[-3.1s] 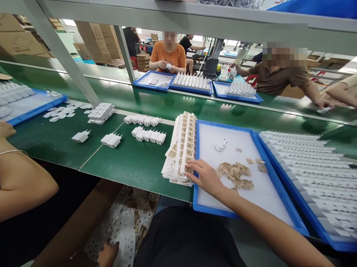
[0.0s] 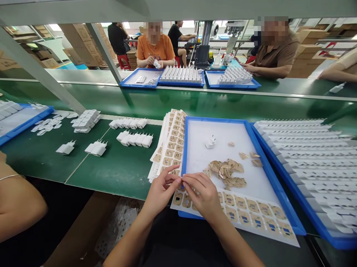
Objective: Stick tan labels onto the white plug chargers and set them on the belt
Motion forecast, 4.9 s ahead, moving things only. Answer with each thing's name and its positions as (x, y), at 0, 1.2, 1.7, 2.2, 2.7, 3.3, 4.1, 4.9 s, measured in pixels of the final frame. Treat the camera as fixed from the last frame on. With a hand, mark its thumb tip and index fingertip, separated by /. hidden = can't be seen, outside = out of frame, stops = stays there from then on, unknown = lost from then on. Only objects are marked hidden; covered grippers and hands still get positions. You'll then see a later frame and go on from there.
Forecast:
sheet of tan labels: (231, 210) (232, 209) (238, 207) (226, 199) (234, 203) stops
white plug charger: (210, 142) (210, 142) (210, 142) (210, 142) (204, 157) (192, 187) (191, 184) (191, 183)
tan label: hidden hidden (195, 184) (210, 191) (217, 199) (206, 208) (198, 186) (194, 184)
left hand: (181, 178)/(180, 166) (182, 176)/(175, 160) (181, 174)/(179, 161) (178, 167)/(181, 160) (211, 146)/(219, 140) (194, 196)/(188, 178) (194, 192)/(194, 176) (194, 190)/(196, 172)
right hand: (186, 182)/(181, 181) (186, 183)/(182, 182) (196, 187)/(194, 188) (214, 197)/(214, 198) (222, 201)/(222, 202) (214, 203)/(214, 204) (206, 181)/(207, 181) (201, 179)/(201, 180)

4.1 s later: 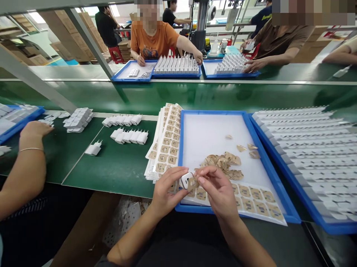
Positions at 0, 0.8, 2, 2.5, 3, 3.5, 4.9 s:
white plug charger: (186, 180) (186, 179) (184, 178) (186, 179) (186, 178) (184, 179) (148, 167)
tan label: (192, 182) (188, 181) (185, 179) (186, 180) (186, 179) (186, 180) (216, 163)
left hand: (189, 188)/(189, 172) (189, 186)/(190, 168) (185, 183)/(186, 168) (186, 182)/(188, 172) (187, 183)/(187, 173) (187, 183)/(185, 173) (153, 168)/(146, 158)
right hand: (201, 177)/(201, 177) (195, 176)/(196, 176) (188, 175)/(188, 170) (190, 175)/(187, 170) (190, 177)/(186, 171) (194, 176)/(191, 172) (220, 165)/(218, 159)

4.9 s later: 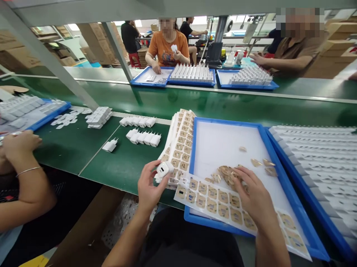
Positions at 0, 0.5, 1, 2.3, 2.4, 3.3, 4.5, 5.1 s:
sheet of tan labels: (234, 211) (234, 211) (236, 209) (234, 207) (229, 210) (247, 214) stops
white plug charger: (163, 171) (126, 151) stops
left hand: (166, 172)/(161, 161) (129, 156)/(123, 153) (150, 164)/(146, 166) (185, 187)/(184, 179) (185, 189)/(184, 178) (211, 202)/(212, 198) stops
right hand: (235, 179)/(232, 171) (229, 180)/(227, 173) (202, 185)/(197, 176) (219, 196)/(216, 198) (227, 201)/(224, 202) (354, 229)/outside (351, 222)/outside outside

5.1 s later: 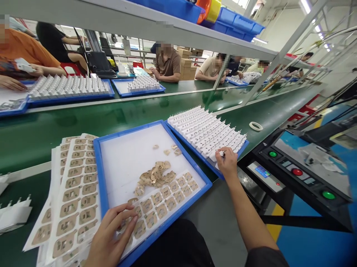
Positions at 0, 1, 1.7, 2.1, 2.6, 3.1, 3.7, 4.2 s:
sheet of tan labels: (159, 206) (155, 208) (152, 210) (148, 212) (158, 205) stops
white plug charger: (221, 156) (113, 172) (104, 180) (104, 180) (111, 178) (106, 219) (103, 231) (102, 233)
pair of white plug chargers: (223, 153) (120, 164) stops
tan label: hidden hidden (108, 211) (130, 209) (138, 206) (115, 235) (111, 227) (108, 228)
left hand: (134, 219)/(135, 213) (128, 219)/(133, 219) (112, 214)/(117, 205) (104, 199)/(106, 182) (110, 183)/(112, 181) (104, 229)/(105, 206) (112, 234)/(102, 219) (111, 234)/(101, 220)
right hand: (218, 152)/(219, 154) (110, 169)/(113, 167) (115, 205)/(110, 205) (136, 205)/(130, 211) (146, 200)/(144, 204) (122, 223)/(122, 226) (119, 217)/(120, 216) (114, 219)/(117, 217)

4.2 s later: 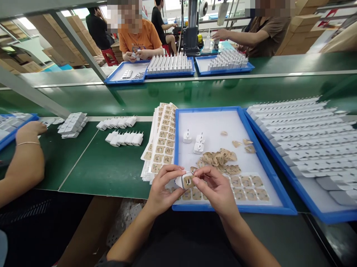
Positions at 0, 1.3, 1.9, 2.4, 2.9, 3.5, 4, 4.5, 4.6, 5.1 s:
white plug charger: (185, 181) (183, 184) (184, 185) (180, 183) (176, 183) (161, 172) (112, 154) (90, 159) stops
tan label: (189, 181) (184, 187) (186, 189) (182, 185) (182, 188) (210, 179) (222, 157) hidden hidden hidden
left hand: (185, 185)/(185, 172) (184, 187)/(179, 181) (182, 186)/(182, 186) (178, 185)/(177, 181) (174, 184)/(178, 188) (167, 176)/(157, 169) (116, 155)/(107, 152) (102, 158)/(89, 161) (122, 160)/(120, 165) (162, 182)/(160, 195)
right hand: (194, 178)/(194, 177) (191, 177)/(186, 177) (190, 180)/(187, 179) (190, 181)/(188, 174) (185, 181)/(184, 180) (209, 176)/(207, 178) (223, 155)/(227, 156) (205, 159)/(201, 159) (192, 167)/(189, 169) (166, 190)/(161, 188)

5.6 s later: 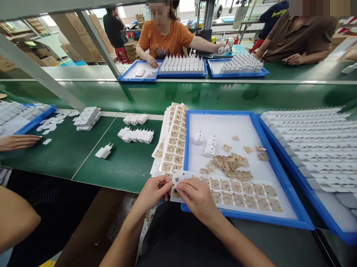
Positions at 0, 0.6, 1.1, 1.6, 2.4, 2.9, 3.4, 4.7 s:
white plug charger: (209, 151) (207, 155) (204, 160) (198, 173) (198, 179) (198, 178) (196, 178) (200, 181)
tan label: (176, 192) (208, 188) (217, 186) (204, 185) (201, 180) (199, 179) (196, 179) (203, 188)
left hand: (176, 181)/(171, 190) (207, 156)/(216, 154) (205, 166)/(202, 153) (196, 182)/(195, 165) (198, 183)/(200, 170) (196, 181)/(199, 170) (194, 180)/(196, 170) (202, 191)/(198, 175)
right hand: (179, 188)/(176, 191) (214, 187)/(212, 190) (224, 183)/(222, 184) (209, 178)/(208, 178) (208, 174)/(207, 174) (203, 174)/(204, 174) (200, 174)/(202, 169) (207, 193)/(207, 195)

